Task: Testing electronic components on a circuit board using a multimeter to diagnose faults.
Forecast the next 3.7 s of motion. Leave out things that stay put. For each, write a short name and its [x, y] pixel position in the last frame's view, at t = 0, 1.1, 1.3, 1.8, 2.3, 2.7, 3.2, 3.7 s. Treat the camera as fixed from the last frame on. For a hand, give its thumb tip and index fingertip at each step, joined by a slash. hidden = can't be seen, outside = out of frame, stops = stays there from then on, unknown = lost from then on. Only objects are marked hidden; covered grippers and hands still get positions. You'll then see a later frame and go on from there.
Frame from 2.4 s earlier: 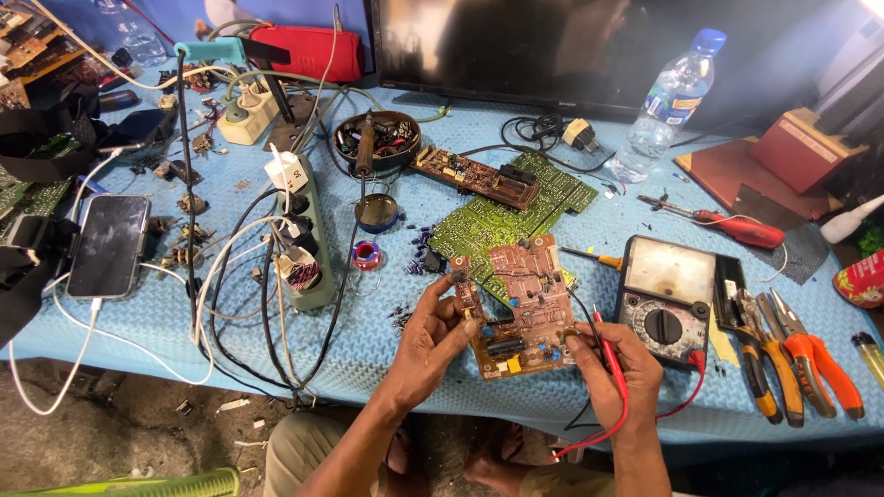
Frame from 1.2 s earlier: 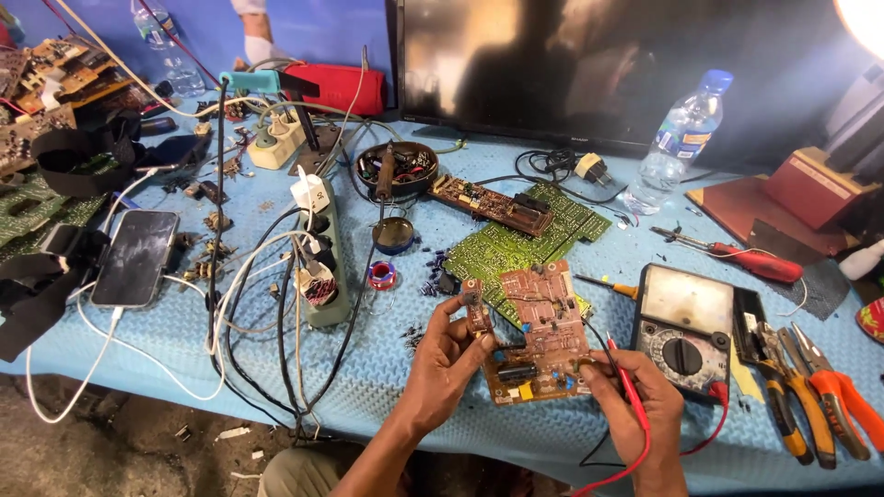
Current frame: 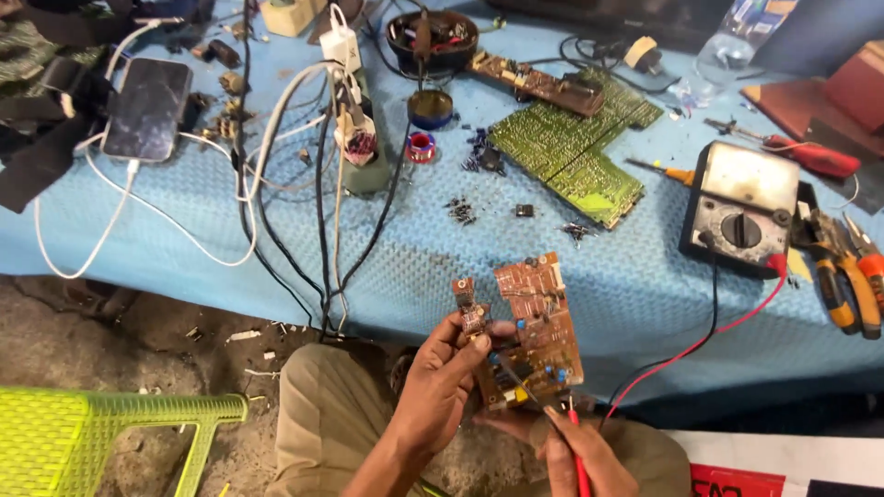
brown circuit board: [526, 335] [544, 381] [547, 382] [544, 382] [545, 388] [540, 386] stops
left hand: [485, 337]/[486, 328] [494, 362]/[490, 340] [496, 364]/[495, 340] [490, 361]/[491, 340] [492, 363]/[493, 344] [489, 364]/[487, 345] [489, 367]/[487, 349] [490, 371]/[489, 350]
right hand: [559, 441]/[547, 411] [558, 436]/[558, 421] [560, 438]/[561, 426] [559, 439]/[547, 423] [555, 436]/[552, 432] [551, 429]/[546, 428] [539, 424]/[546, 415] [563, 432]/[562, 411]

